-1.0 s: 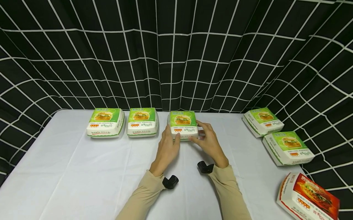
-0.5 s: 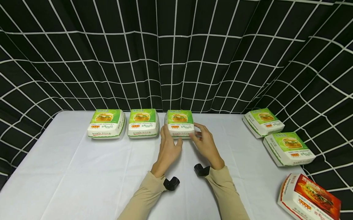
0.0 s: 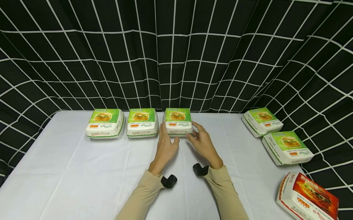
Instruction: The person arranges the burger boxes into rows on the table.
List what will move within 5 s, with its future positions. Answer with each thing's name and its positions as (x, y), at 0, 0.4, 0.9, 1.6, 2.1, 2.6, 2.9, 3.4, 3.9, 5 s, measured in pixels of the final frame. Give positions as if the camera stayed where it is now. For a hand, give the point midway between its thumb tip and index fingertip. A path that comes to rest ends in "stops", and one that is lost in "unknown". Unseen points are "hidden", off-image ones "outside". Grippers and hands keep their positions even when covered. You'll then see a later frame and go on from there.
left hand: (174, 128) (173, 128) (173, 128) (174, 127) (179, 125) (192, 130) (204, 136) (224, 150) (241, 158) (273, 176)
right hand: (192, 128) (192, 128) (192, 128) (194, 127) (199, 129) (216, 133) (227, 137) (247, 146) (270, 157) (324, 193)

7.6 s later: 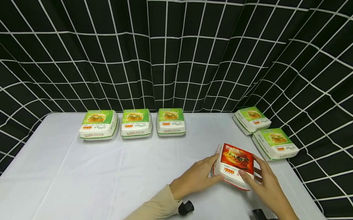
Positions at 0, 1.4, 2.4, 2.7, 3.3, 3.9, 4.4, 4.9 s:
red and white burger box: (235, 166) (194, 165) (171, 168) (161, 169) (148, 163) (132, 164) (117, 163) (103, 163)
left hand: (225, 164) (185, 169) (162, 174) (153, 170) (139, 163) (121, 159) (107, 157) (91, 158)
right hand: (250, 162) (206, 166) (183, 168) (176, 169) (164, 165) (147, 164) (137, 164) (122, 164)

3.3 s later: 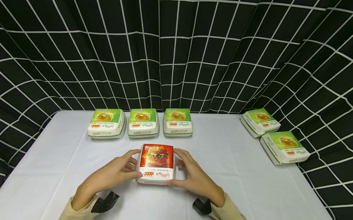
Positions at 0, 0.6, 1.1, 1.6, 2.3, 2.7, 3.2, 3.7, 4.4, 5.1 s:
red and white burger box: (156, 164) (140, 164) (125, 162) (111, 162) (95, 160) stops
left hand: (146, 163) (128, 158) (114, 157) (99, 156) (85, 151) (85, 151) (84, 149) (81, 148) (93, 140) (121, 140)
right hand: (172, 165) (155, 164) (144, 164) (130, 163) (114, 168) (113, 169) (113, 168) (114, 167) (123, 157) (150, 150)

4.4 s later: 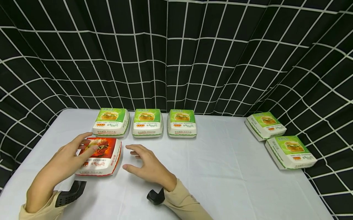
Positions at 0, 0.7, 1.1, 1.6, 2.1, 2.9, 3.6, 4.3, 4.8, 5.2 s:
green and white burger box: (291, 152) (291, 152) (291, 152) (291, 152) (291, 152) (291, 152) (291, 152) (291, 152) (290, 153) (282, 155)
left hand: (99, 139) (125, 140) (147, 145) (168, 148) (186, 146) (211, 147) (232, 152) (247, 158) (250, 157) (251, 158)
right hand: (128, 156) (154, 150) (175, 147) (199, 146) (213, 144) (248, 139) (279, 142) (311, 147) (304, 151) (297, 154)

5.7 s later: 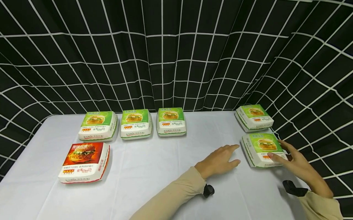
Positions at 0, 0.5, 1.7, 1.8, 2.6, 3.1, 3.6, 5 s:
green and white burger box: (264, 150) (256, 153) (233, 150) (230, 150) (208, 152) (196, 154) (185, 155) (153, 159)
left hand: (243, 153) (246, 153) (223, 149) (221, 148) (200, 151) (187, 153) (177, 154) (144, 152)
right hand: (279, 147) (270, 149) (247, 146) (245, 146) (223, 150) (211, 153) (200, 154) (170, 160)

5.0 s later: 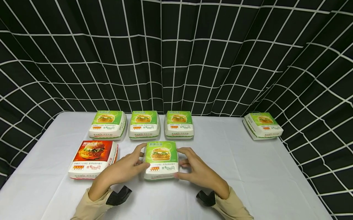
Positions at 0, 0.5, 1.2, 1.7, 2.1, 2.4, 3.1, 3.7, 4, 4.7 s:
green and white burger box: (161, 160) (152, 160) (140, 159) stops
left hand: (152, 153) (144, 154) (133, 151) (132, 151) (132, 148) (137, 143) (160, 146) (192, 147) (204, 147) (220, 143)
right hand: (178, 163) (169, 162) (158, 162) (156, 162) (158, 160) (166, 154) (183, 146) (211, 141) (221, 138) (249, 129)

